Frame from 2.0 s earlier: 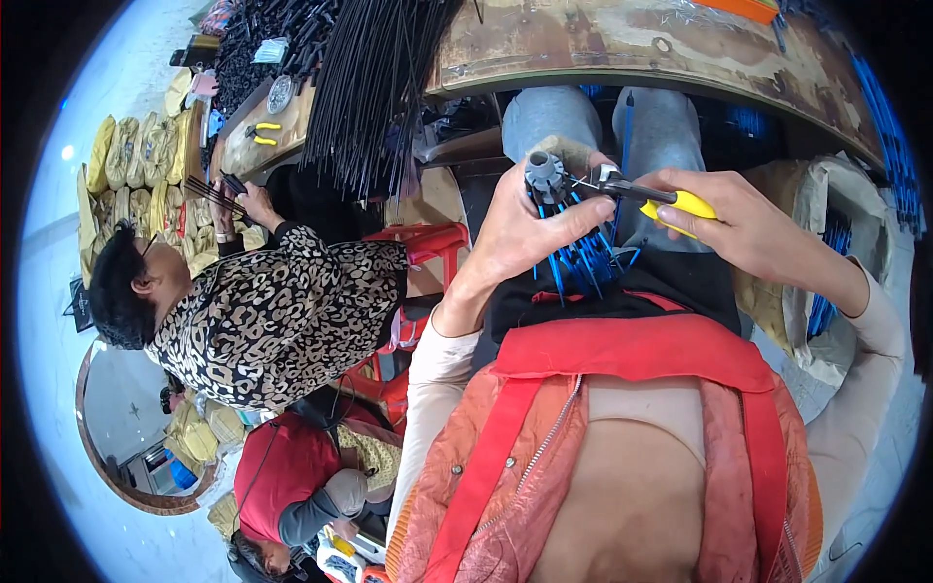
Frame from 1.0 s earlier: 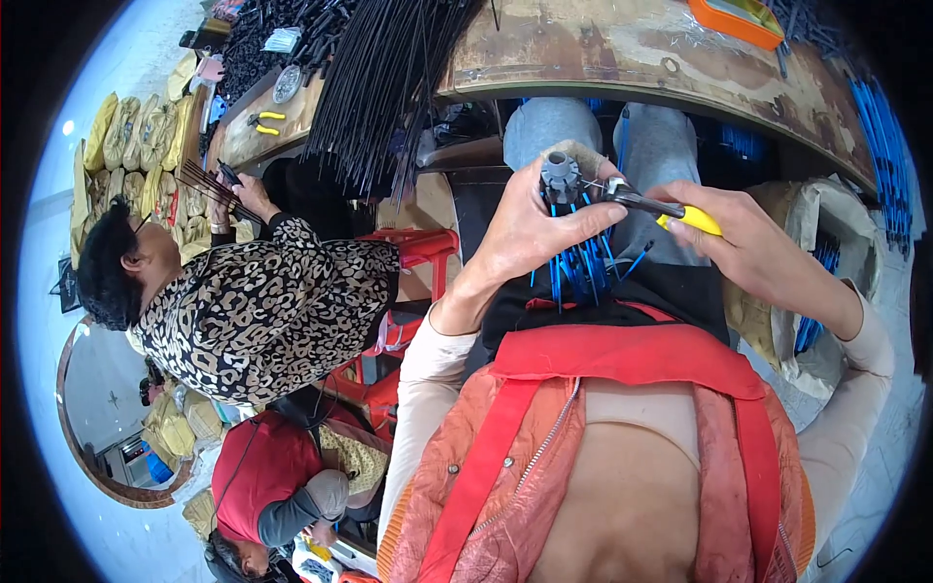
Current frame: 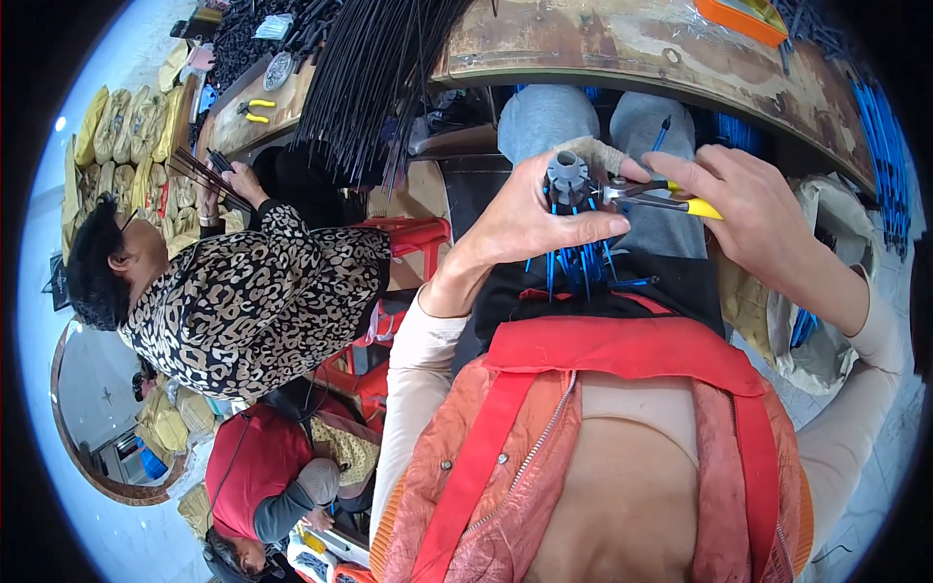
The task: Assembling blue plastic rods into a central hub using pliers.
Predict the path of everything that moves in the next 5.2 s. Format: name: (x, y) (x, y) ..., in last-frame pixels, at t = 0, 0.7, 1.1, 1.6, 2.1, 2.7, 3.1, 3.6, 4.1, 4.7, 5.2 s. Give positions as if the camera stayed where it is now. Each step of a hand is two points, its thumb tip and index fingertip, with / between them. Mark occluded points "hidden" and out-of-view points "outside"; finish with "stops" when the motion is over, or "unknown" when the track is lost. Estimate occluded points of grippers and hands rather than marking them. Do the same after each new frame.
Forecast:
yellow-handled pliers: (674, 200) (682, 220) (683, 231) (667, 241) (641, 249) (653, 253) (644, 146) (770, 84) stops
blue rod assembly with gray hub: (579, 233) (580, 238) (577, 242) (564, 250) (558, 252) (559, 268) (530, 216) (603, 146) (698, 198) (601, 267) (592, 284)
left hand: (628, 238)/(630, 175) (635, 246)/(633, 183) (626, 259)/(631, 192) (610, 263)/(624, 193) (604, 258)/(598, 202) (607, 267)/(590, 229) (521, 141)/(522, 134) (408, 68)/(440, 70) (523, 146)/(546, 135) (585, 258)/(590, 243) (582, 269)/(581, 276)
right hand: (694, 201)/(664, 163) (716, 264)/(702, 211) (709, 250)/(709, 216) (691, 281)/(697, 261) (639, 269)/(660, 280) (650, 272)/(690, 296) (667, 179)/(679, 146) (667, 178)/(674, 79) (683, 226)/(678, 159) (603, 288)/(610, 225) (615, 304)/(597, 292)

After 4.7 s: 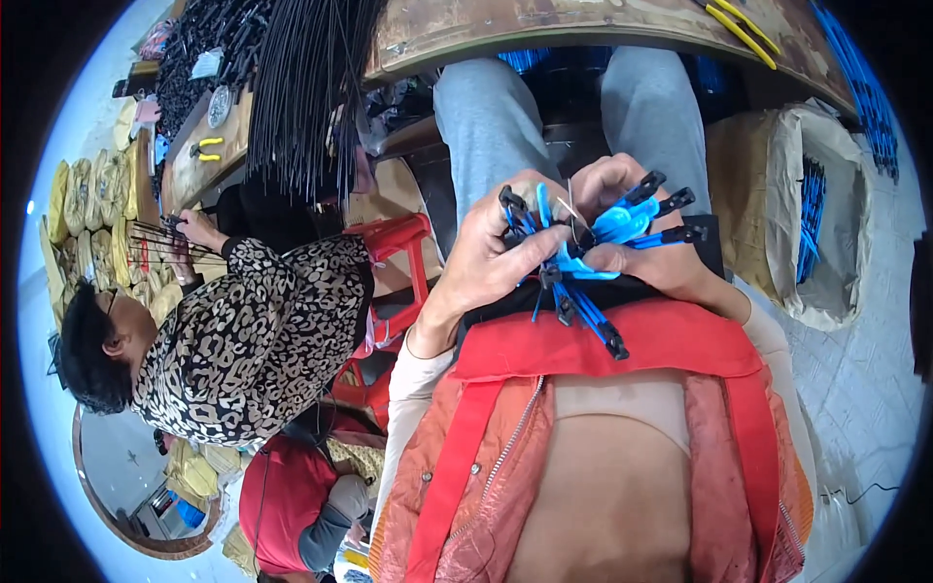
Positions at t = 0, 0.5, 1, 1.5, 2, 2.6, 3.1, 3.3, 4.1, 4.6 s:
blue rod assembly with gray hub: (583, 245) (575, 268) (600, 256) (594, 207) (592, 180) (561, 175) (583, 189) (595, 194) (594, 240) (604, 241)
gray plastic notched hub: hidden hidden hidden hidden hidden hidden hidden (591, 56) (588, 200) (612, 223)
left hand: (565, 238)/(567, 221) (561, 253)/(562, 259) (577, 224)/(587, 240) (585, 235)/(576, 209) (584, 196)/(590, 166) (546, 187)/(563, 161) (578, 211)/(585, 180) (585, 228)/(582, 196) (580, 258)/(582, 223) (592, 252)/(596, 206)
right hand: (588, 270)/(585, 198) (603, 287)/(582, 275) (625, 254)/(609, 242) (618, 206)/(605, 196) (649, 217)/(622, 163) unknown

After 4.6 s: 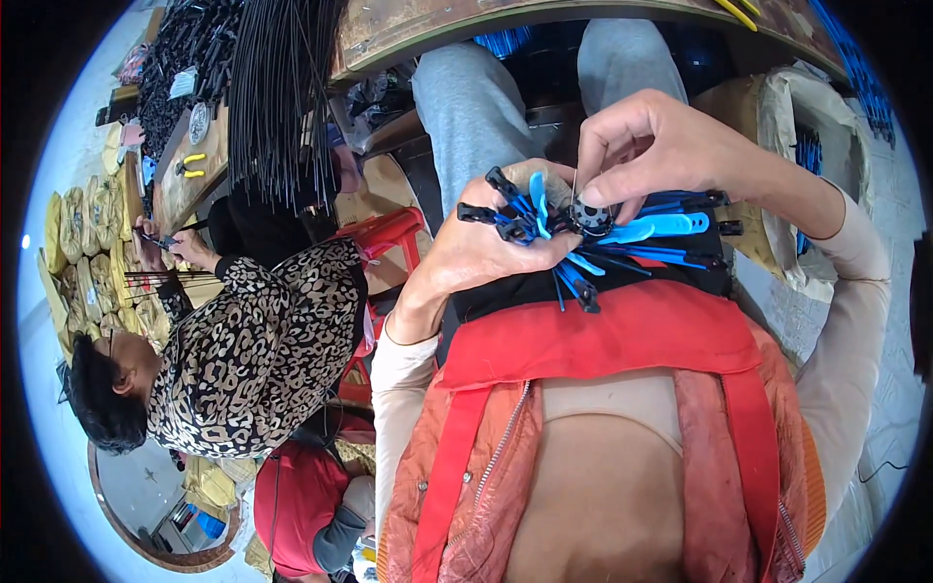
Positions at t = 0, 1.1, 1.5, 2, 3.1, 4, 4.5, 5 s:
blue rod assembly with gray hub: (586, 233) (554, 198) (579, 231) (592, 249) (570, 218) (577, 149) (577, 162) (585, 187)
gray plastic notched hub: (590, 216) (553, 186) (577, 220) (587, 238) (566, 211) (571, 131) (567, 149) (575, 178)
left hand: (574, 245)/(575, 197) (554, 221)/(536, 190) (575, 263)/(558, 211) (551, 250)/(568, 219) (539, 220)/(539, 137) (564, 159)/(533, 121) (582, 173)/(556, 141) (588, 212)/(575, 174)
right hand: (589, 202)/(590, 196) (591, 232)/(559, 159) (582, 248)/(576, 206) (595, 265)/(584, 223) (577, 231)/(534, 141) (575, 152)/(580, 109) (671, 169)/(621, 97) (604, 185)/(585, 174)

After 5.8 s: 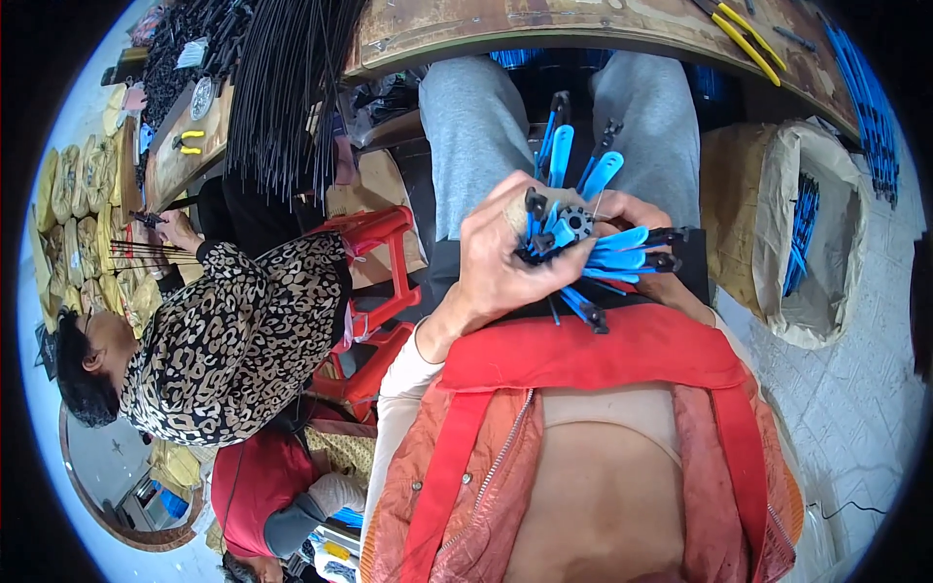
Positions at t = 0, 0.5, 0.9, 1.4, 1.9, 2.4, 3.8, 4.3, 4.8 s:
yellow-handled pliers: (738, 32) (738, 13) (749, 39) (612, 210) (598, 263) (590, 256) (586, 171) (599, 268) (596, 290)
blue rod assembly with gray hub: (586, 230) (564, 195) (538, 173) (537, 221) (524, 240) (523, 231) (504, 155) (527, 220) (531, 257)
gray plastic notched hub: (574, 223) (556, 190) (523, 169) (519, 216) (505, 231) (503, 222) (487, 147) (513, 214) (517, 247)
left hand: (583, 239)/(573, 207) (578, 206)/(572, 171) (564, 177)/(553, 157) (578, 247)/(564, 189) (557, 280)/(562, 224) (559, 272)/(559, 216) (524, 182)/(542, 137) (540, 251)/(558, 207) (559, 292)/(549, 254)
right hand: (585, 232)/(583, 227) (724, 59)/(735, 33) (733, 59)/(711, 63) (638, 212)/(596, 170) (639, 267)/(602, 228) (635, 260)/(593, 206) (640, 251)/(621, 229) (632, 311)/(627, 278) (606, 302)/(621, 298)

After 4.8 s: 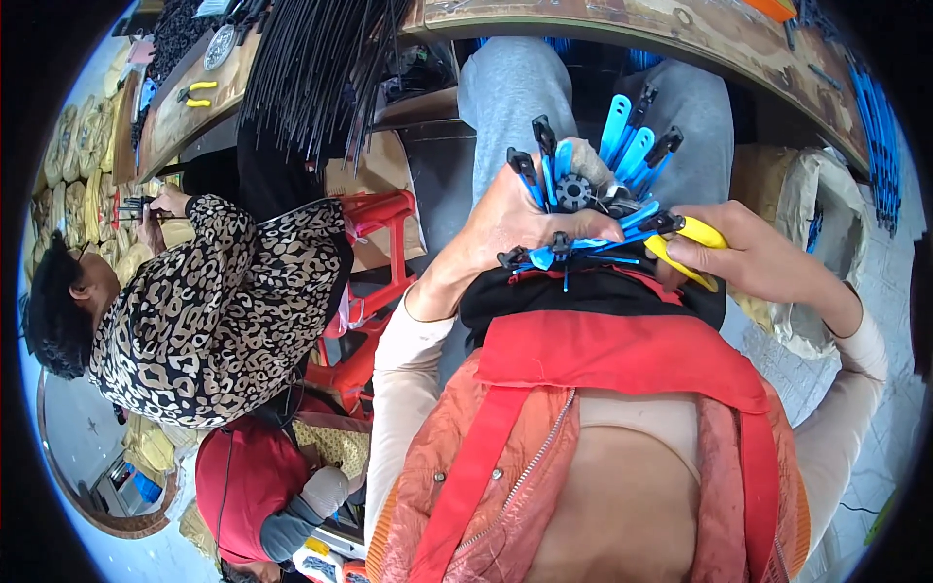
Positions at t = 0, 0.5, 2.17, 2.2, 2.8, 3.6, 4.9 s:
yellow-handled pliers: (668, 233) (689, 213) (843, 84) stops
blue rod assembly with gray hub: (589, 201) (611, 175) hidden hidden hidden hidden hidden
gray plastic notched hub: (573, 191) (589, 167) hidden hidden hidden hidden hidden
bunch of loose blue rods with black tips: hidden hidden hidden hidden hidden (845, 243) (824, 157)
left hand: (618, 241)/(606, 202) (619, 219)/(612, 190) (793, 42)/(809, 47) (795, 37)/(805, 39) unknown
right hand: (667, 254)/(672, 258) (687, 247)/(705, 257) unknown

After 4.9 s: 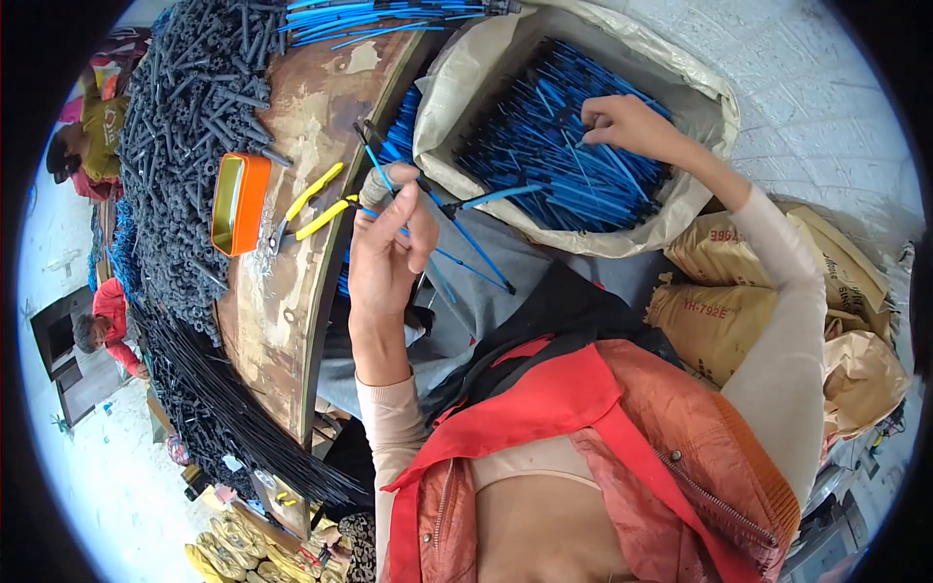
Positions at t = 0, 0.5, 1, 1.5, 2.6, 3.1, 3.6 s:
bunch of loose blue rods with black tips: (434, 211) (449, 167) (411, 260) (414, 184) (401, 216) (386, 240) (362, 278)
left hand: (406, 187)/(412, 166) (438, 139)/(435, 127) (406, 235)/(405, 215) (449, 148)/(418, 113) (391, 170)/(391, 148) (366, 227)/(353, 196) (332, 267)/(326, 244)
right hand: (592, 143)/(597, 132) (520, 142)/(525, 138) (588, 142)/(585, 135) (522, 145)/(522, 121) (609, 127)/(611, 116) (503, 140)/(508, 152) (559, 154)/(557, 148)

